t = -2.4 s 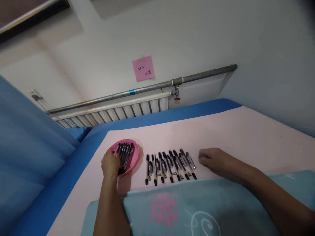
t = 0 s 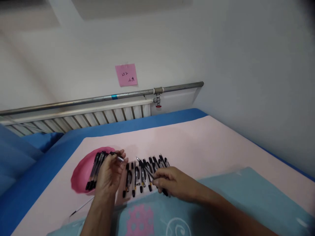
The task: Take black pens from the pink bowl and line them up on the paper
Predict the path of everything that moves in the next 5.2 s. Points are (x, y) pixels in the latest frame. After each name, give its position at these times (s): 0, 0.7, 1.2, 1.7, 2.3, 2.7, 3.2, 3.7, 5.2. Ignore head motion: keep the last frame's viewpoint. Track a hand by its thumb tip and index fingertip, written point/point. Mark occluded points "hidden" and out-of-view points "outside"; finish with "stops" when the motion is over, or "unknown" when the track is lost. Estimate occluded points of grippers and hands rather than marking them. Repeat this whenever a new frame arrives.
black pen: (152, 175) (152, 179) (151, 177) (149, 177) (166, 162) (166, 165) (162, 169) (175, 164) (173, 168)
black pen cap: (117, 157) (131, 176) (130, 174) (130, 174) (151, 164) (150, 166) (136, 161) (142, 167) (140, 165)
left hand: (117, 153)/(117, 152) (139, 158)/(141, 158) (137, 157)/(139, 156) (137, 157)/(138, 156) (156, 148)/(154, 149) (154, 151)/(155, 152) (140, 148)/(138, 150) (150, 154)/(150, 153) (145, 152)/(143, 154)
right hand: (156, 182)/(157, 189) (154, 186)/(157, 188) (153, 184)/(155, 182) (154, 175)/(152, 184) (171, 165)/(171, 167) (168, 173)/(170, 172) (168, 175)/(168, 174) (175, 164)/(176, 168) (174, 165)/(173, 167)

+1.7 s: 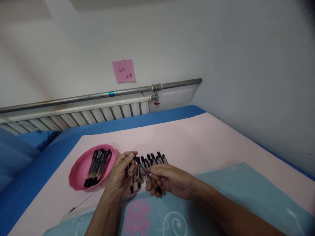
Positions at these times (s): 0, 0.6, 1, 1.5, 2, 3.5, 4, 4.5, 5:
black pen: (147, 173) (164, 158) (163, 161) (160, 166) (173, 161) (171, 164) stops
black pen cap: (128, 170) (149, 161) (148, 163) (133, 158) (140, 163) (138, 161) (150, 166) (150, 168) (157, 171)
thin pen refill: hidden hidden hidden hidden hidden (147, 157) (170, 162) hidden hidden
left hand: (134, 154)/(136, 153) (154, 145)/(152, 145) (152, 148)/(152, 148) (138, 145)/(136, 147) (148, 151)/(148, 150) (143, 149)/(141, 150) (155, 154)/(154, 150) (157, 159)/(157, 153) (163, 162)/(165, 155)
right hand: (152, 171)/(150, 179) (168, 161)/(168, 163) (165, 169)/(167, 168) (166, 171)/(166, 170) (172, 161)/(173, 164) (172, 161)/(171, 163) (170, 163)/(168, 164) (173, 158)/(171, 160) (167, 166)/(163, 167)

